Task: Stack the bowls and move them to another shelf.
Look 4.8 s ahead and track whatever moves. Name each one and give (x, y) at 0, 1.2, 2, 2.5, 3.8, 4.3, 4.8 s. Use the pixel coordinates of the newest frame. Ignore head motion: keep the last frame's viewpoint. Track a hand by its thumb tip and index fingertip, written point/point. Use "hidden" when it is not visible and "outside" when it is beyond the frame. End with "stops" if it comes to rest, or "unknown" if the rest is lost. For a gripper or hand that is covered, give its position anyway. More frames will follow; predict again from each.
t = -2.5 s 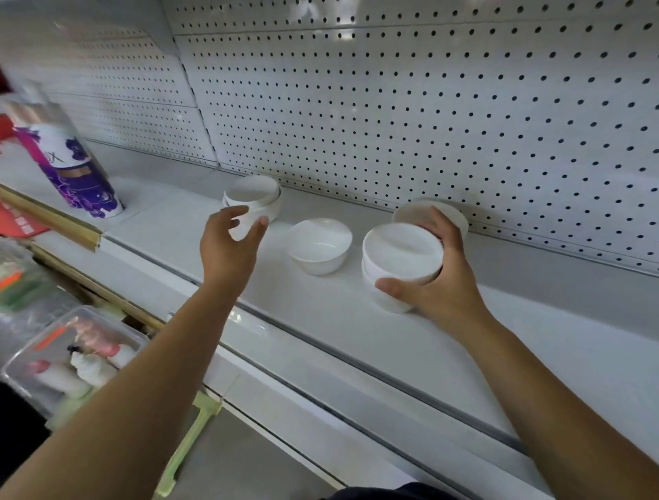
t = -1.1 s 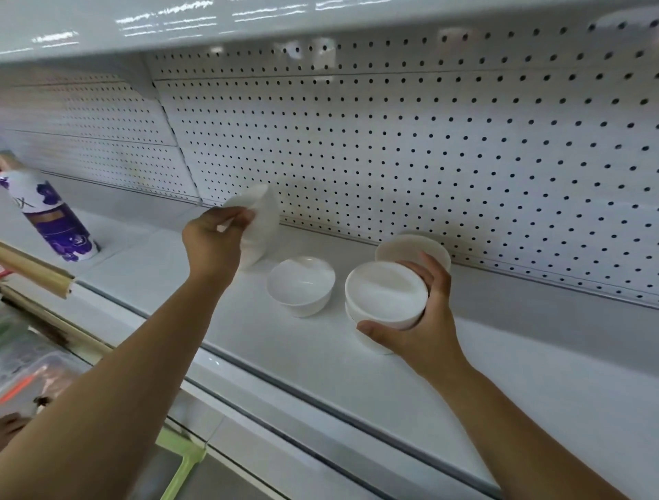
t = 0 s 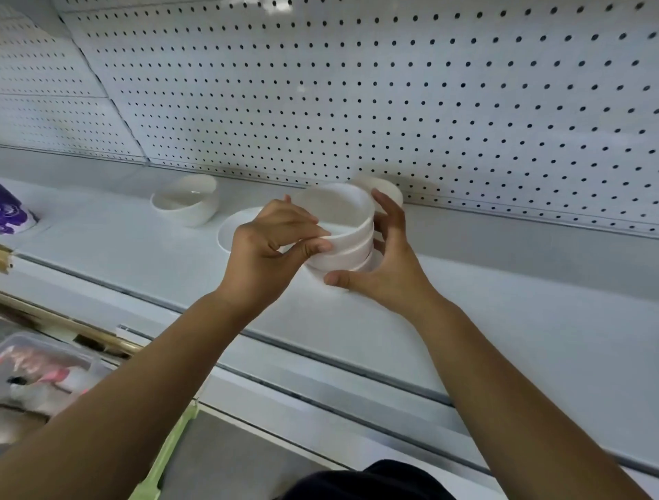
white bowl: (336, 214) (310, 228) stops
white flared bowl: (237, 231) (237, 231) (242, 157) (312, 193) (253, 152) (316, 195) (315, 196)
left hand: (320, 239)/(322, 237) (275, 235)/(269, 231) (246, 186)/(245, 184) (307, 215)/(306, 208) (260, 178)/(254, 180) (308, 219)/(304, 218) (288, 223)/(304, 166)
right hand: (327, 282)/(369, 194) (320, 288)/(365, 229) (314, 277)/(360, 234) (316, 277)/(359, 236) (320, 276)/(361, 237) (318, 276)/(361, 235) (314, 281)/(363, 236)

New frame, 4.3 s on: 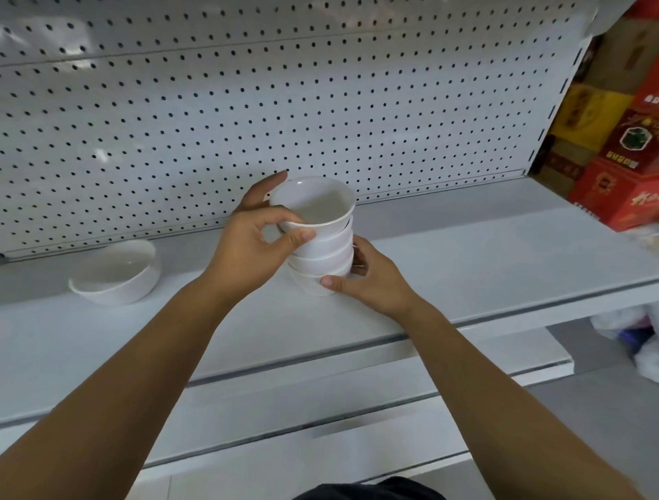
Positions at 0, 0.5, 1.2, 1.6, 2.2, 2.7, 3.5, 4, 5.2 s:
white bowl: (323, 245) (323, 245) (326, 249) (424, 233) outside outside outside outside hidden
white flared bowl: (314, 206) (312, 208) (322, 208) (426, 186) outside outside outside outside hidden
stack of two white bowls: (320, 273) (320, 273) (330, 280) (412, 266) outside outside outside outside outside
left hand: (308, 231)/(305, 231) (303, 235)/(275, 193) (307, 235)/(302, 212) (405, 214)/(396, 191) outside outside outside outside unknown
right hand: (323, 281)/(338, 237) (321, 287)/(338, 238) (327, 294)/(339, 246) (413, 285)/(431, 234) outside outside outside outside outside

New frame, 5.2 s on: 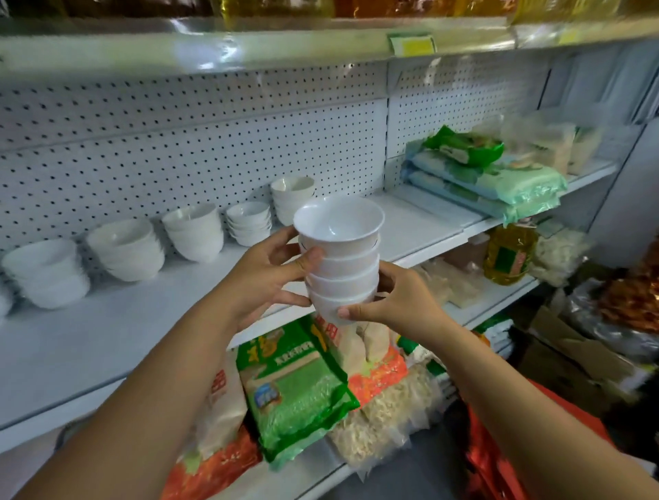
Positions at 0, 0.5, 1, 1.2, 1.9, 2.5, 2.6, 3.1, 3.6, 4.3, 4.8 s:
white bowl: (344, 265) (364, 216) (362, 202) (356, 197) (337, 186) (341, 183) (341, 183) hidden hidden hidden hidden
white flared bowl: (340, 225) (359, 193) (356, 184) (351, 179) (333, 171) (338, 168) (338, 168) hidden hidden hidden hidden
stack of two white bowls: (344, 296) (354, 251) (351, 239) (346, 231) (329, 212) (328, 211) (328, 211) (328, 211) hidden hidden hidden
left hand: (320, 255)/(312, 225) (353, 206)/(345, 200) (355, 195)/(339, 190) (350, 189)/(332, 186) (324, 234)/(310, 238) (330, 245)/(312, 234) (329, 253)/(311, 240) (260, 451)/(215, 456) unknown
right hand: (342, 313)/(350, 272) (362, 248)/(366, 231) (362, 231)/(361, 214) (356, 224)/(355, 207) (337, 210)/(347, 199) (354, 227)/(357, 211) (355, 236)/(355, 216) (286, 408)/(263, 368) outside unknown

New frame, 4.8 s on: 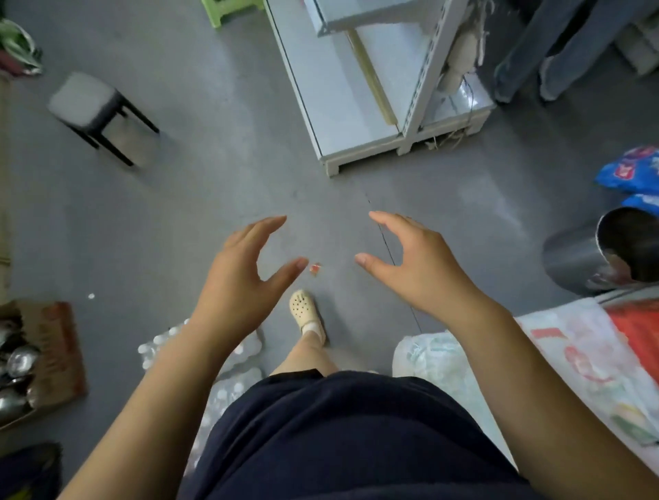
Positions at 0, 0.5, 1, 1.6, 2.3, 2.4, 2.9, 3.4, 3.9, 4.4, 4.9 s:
left hand: (305, 260)/(286, 216) (149, 66)/(125, 34) outside outside outside outside outside outside outside outside outside
right hand: (359, 256)/(371, 211) (222, 43)/(232, 3) outside outside outside outside outside outside outside outside outside

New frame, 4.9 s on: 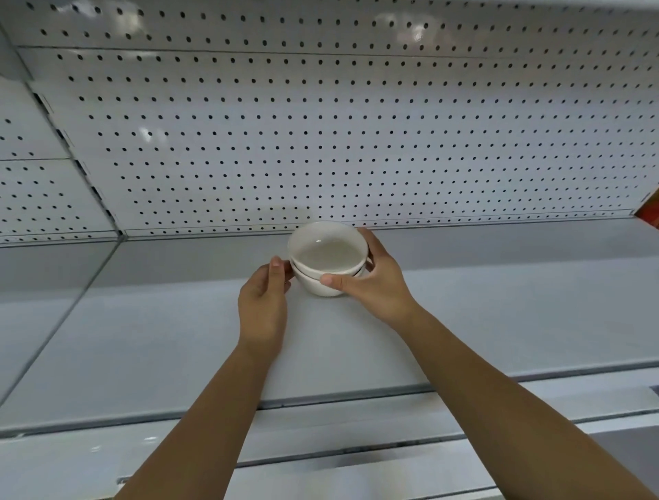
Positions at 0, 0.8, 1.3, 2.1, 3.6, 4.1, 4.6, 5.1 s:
cream-white bowl: (324, 282) (393, 289) outside outside outside outside outside outside
cream-white bowl: (327, 252) (394, 255) outside outside outside outside outside hidden
left hand: (275, 261)/(296, 265) (368, 260)/(370, 246) outside outside outside outside outside outside
right hand: (323, 280)/(342, 239) (392, 297)/(416, 250) outside outside outside outside outside unknown

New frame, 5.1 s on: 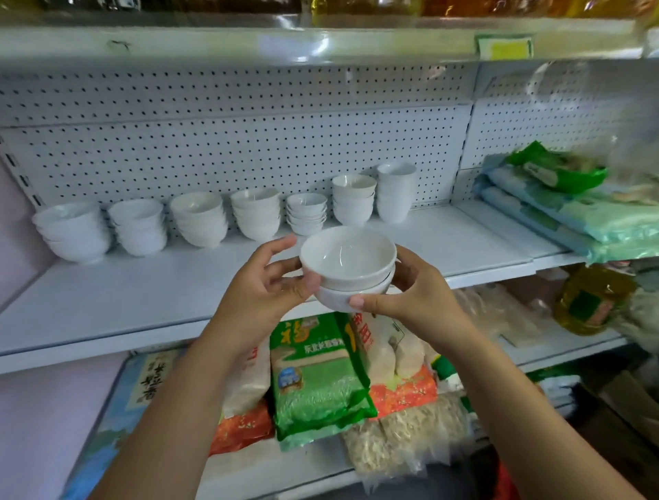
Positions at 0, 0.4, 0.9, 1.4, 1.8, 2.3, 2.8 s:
cream-white bowl: (350, 297) (385, 258) (438, 243) (449, 223) (442, 218) (435, 210) (438, 207)
cream-white bowl: (348, 258) (385, 233) (442, 224) (449, 207) (442, 202) (435, 196) (439, 192)
left hand: (316, 282)/(300, 241) (368, 243)/(363, 221) (422, 225)/(427, 220) (438, 209)/(437, 205) (435, 202)/(436, 198) (412, 233)/(397, 224) (407, 238)/(391, 233)
right hand: (356, 306)/(369, 248) (385, 265)/(403, 230) (436, 249)/(458, 223) (448, 229)/(458, 205) (443, 225)/(445, 204) (432, 210)/(442, 197) (436, 210)/(447, 196)

